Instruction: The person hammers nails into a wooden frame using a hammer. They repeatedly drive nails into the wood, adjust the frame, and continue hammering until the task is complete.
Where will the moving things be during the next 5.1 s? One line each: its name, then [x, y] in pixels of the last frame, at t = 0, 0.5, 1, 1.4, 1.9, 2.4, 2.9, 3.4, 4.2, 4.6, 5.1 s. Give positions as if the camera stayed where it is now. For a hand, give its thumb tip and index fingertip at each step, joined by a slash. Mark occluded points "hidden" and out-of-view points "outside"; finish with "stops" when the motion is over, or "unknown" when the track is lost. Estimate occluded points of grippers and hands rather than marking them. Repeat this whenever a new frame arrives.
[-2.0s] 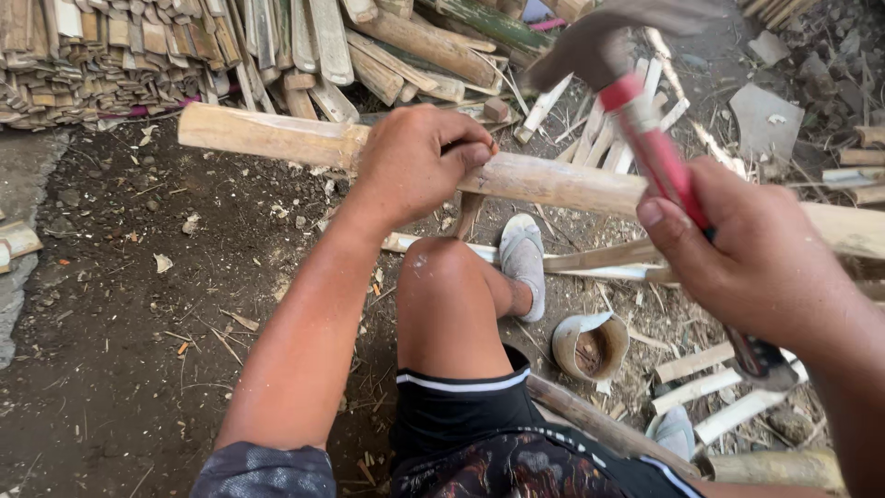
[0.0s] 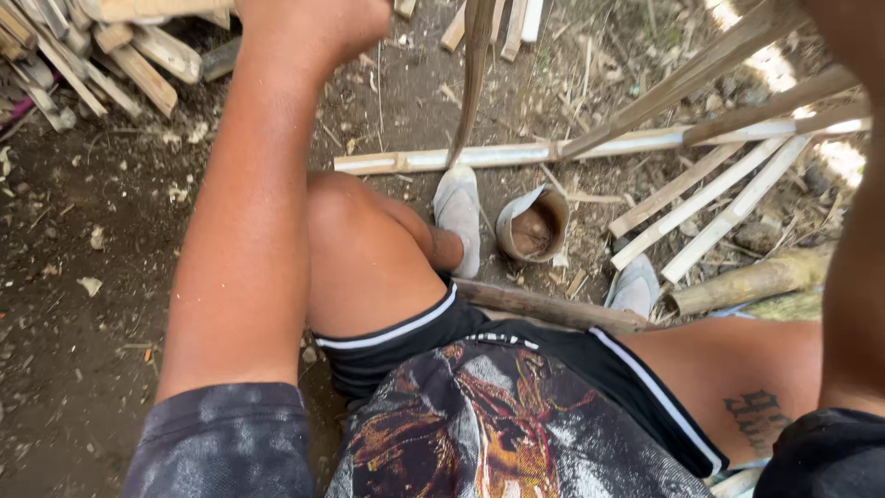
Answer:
ladder-like bamboo frame: hidden [634, 58] [637, 62] [647, 62] [668, 62] [652, 59] [644, 59] [615, 74] [696, 68] [690, 81] [640, 85]
right hand: [799, 2]/[811, 16] outside/[737, 3] outside outside outside outside outside [669, 0]/[660, 57] outside outside [682, 14]/[702, 21]

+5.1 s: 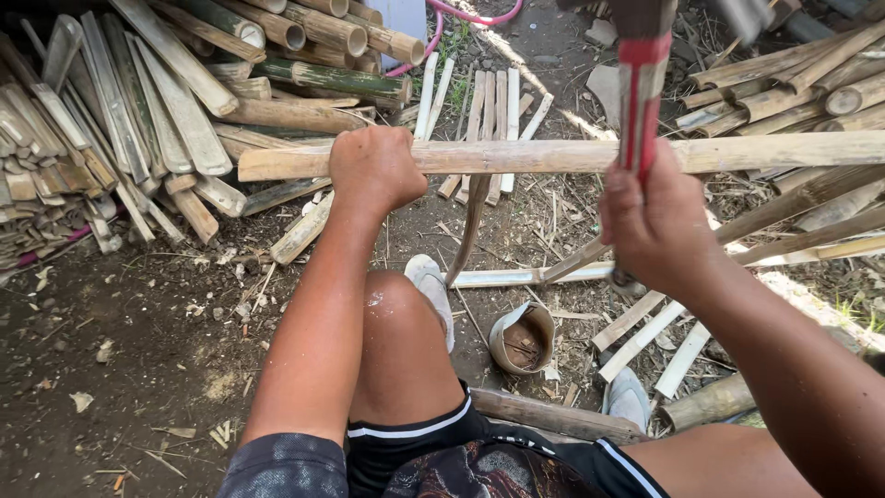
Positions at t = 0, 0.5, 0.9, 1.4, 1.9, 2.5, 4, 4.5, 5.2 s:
red-handled claw hammer: [637, 118] [814, 324] [773, 356] [637, 344] [655, 296] stops
ladder-like bamboo frame: [588, 221] [637, 219] [655, 253] [777, 207] [749, 174] outside outside outside outside
left hand: [404, 169]/[401, 163] [400, 165]/[384, 135] [577, 220]/[562, 169] [537, 155]/[522, 138] [433, 203]/[431, 176] [540, 146]/[514, 98] outside outside outside
right hand: [599, 181]/[614, 184] [720, 374]/[723, 345] [708, 366]/[703, 368] [660, 294]/[659, 311] outside outside unknown

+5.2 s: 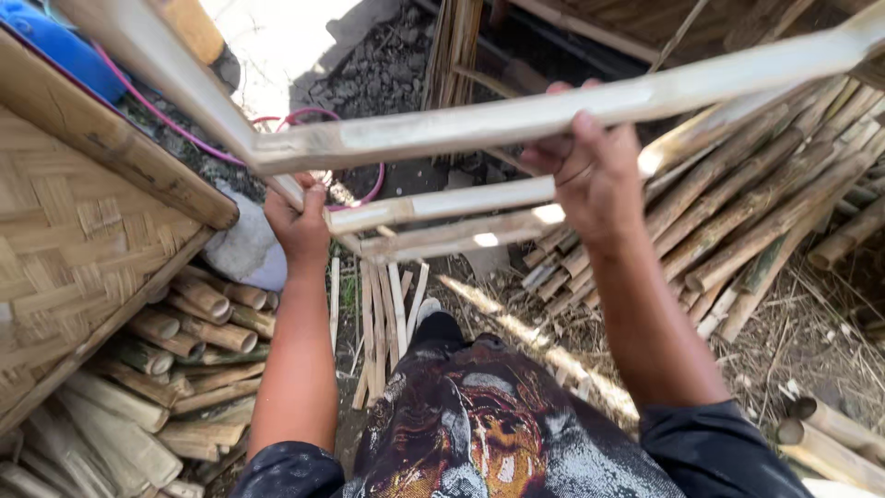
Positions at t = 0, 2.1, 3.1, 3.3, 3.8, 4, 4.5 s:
ladder-like bamboo frame: [484, 173] [532, 118] [532, 118] [532, 118] hidden hidden hidden
left hand: [319, 195]/[311, 189] [446, 193]/[445, 200] [598, 432]/[618, 445] [550, 310]/[551, 291] [606, 369]/[601, 366] [627, 391]/[623, 395] [511, 364]/[513, 369]
right hand: [582, 115]/[583, 97] [528, 280]/[528, 285] [592, 446]/[592, 408] outside/[502, 497] [399, 364]/[394, 360] [407, 320]/[399, 318] [390, 285]/[388, 282]

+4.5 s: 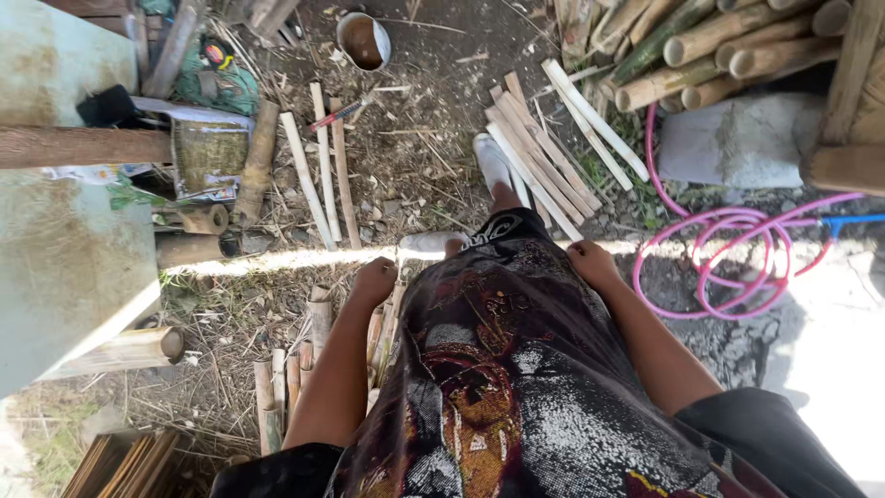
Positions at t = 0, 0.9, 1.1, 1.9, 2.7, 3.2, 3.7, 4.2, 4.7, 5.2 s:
left hand: [398, 263]/[393, 256] [390, 214]/[387, 213] [374, 221]/[370, 219] [369, 177]/[372, 173] [354, 206]/[356, 209] [347, 243]/[349, 248] [399, 101]/[398, 103] outside/[389, 5] outside outside
right hand: [565, 246]/[567, 244] [538, 192]/[540, 188] [530, 181]/[533, 178] [537, 191]/[541, 192] [527, 171]/[531, 171] [534, 155]/[538, 156] [567, 89]/[568, 88] outside outside outside

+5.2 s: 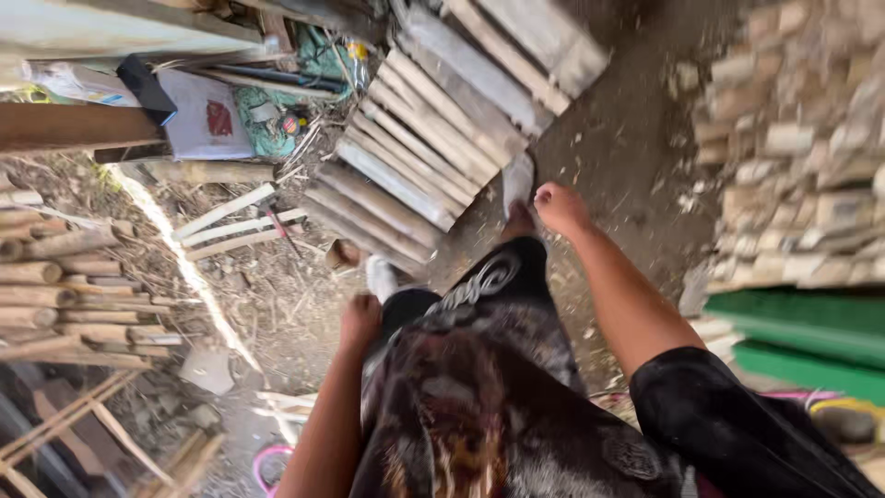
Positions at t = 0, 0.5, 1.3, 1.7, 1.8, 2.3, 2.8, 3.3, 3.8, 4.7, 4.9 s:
slatted bamboo chair: [442, 131] [431, 148] [414, 177] [388, 212] [375, 211] [377, 231] [406, 287] [486, 331] [579, 403] [624, 471] [629, 497]
left hand: [388, 292]/[385, 293] [451, 336]/[447, 334] [446, 344]/[445, 343] [393, 285]/[396, 282] [348, 266]/[353, 261] [308, 275]/[332, 267] [367, 345]/[390, 339] [478, 440]/[494, 417] [590, 464]/[587, 460] outside outside
right hand: [531, 193]/[532, 192] [542, 48]/[571, 7] [511, 146]/[535, 138] [430, 269]/[459, 238] [393, 292]/[424, 263] [351, 355]/[368, 314] outside/[395, 471] outside outside outside outside

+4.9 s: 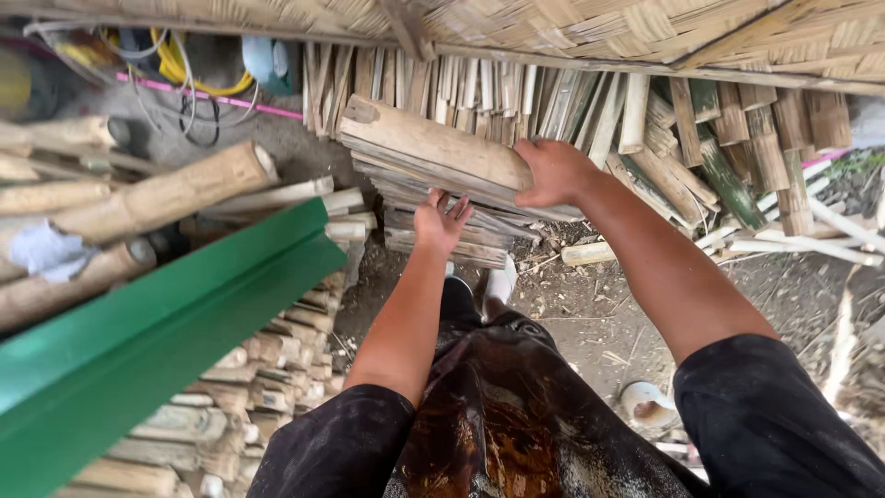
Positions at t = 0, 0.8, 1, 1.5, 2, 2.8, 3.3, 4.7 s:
slatted bamboo chair: [442, 180] [488, 149] [488, 149] [488, 149] hidden hidden hidden hidden
left hand: [432, 178]/[447, 175] [463, 208]/[466, 206] [465, 260]/[464, 261] [632, 347]/[624, 341] [696, 409]/[697, 400] outside outside outside
right hand: [516, 201]/[514, 149] [490, 464]/[497, 469] [475, 464]/[464, 467] outside [564, 488]/[560, 481] [726, 459]/[708, 447] outside/[761, 491] outside

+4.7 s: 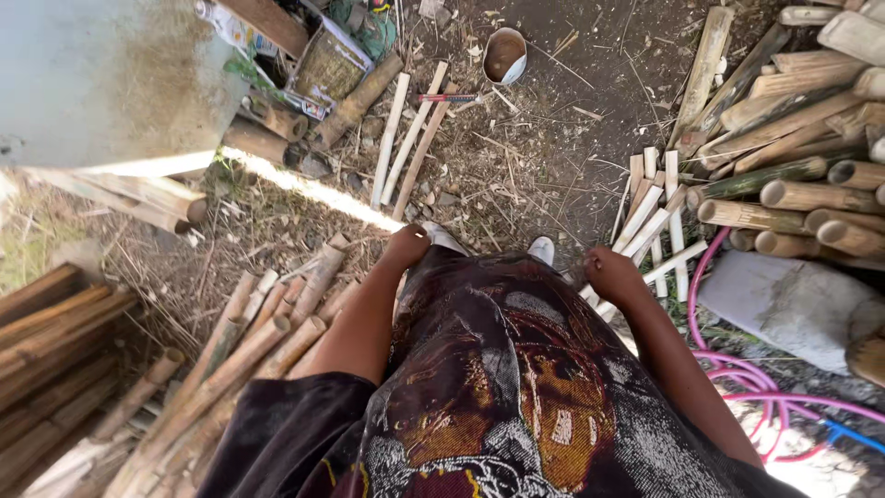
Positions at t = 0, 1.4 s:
left hand: [435, 232]/[430, 227] [472, 284]/[469, 277]

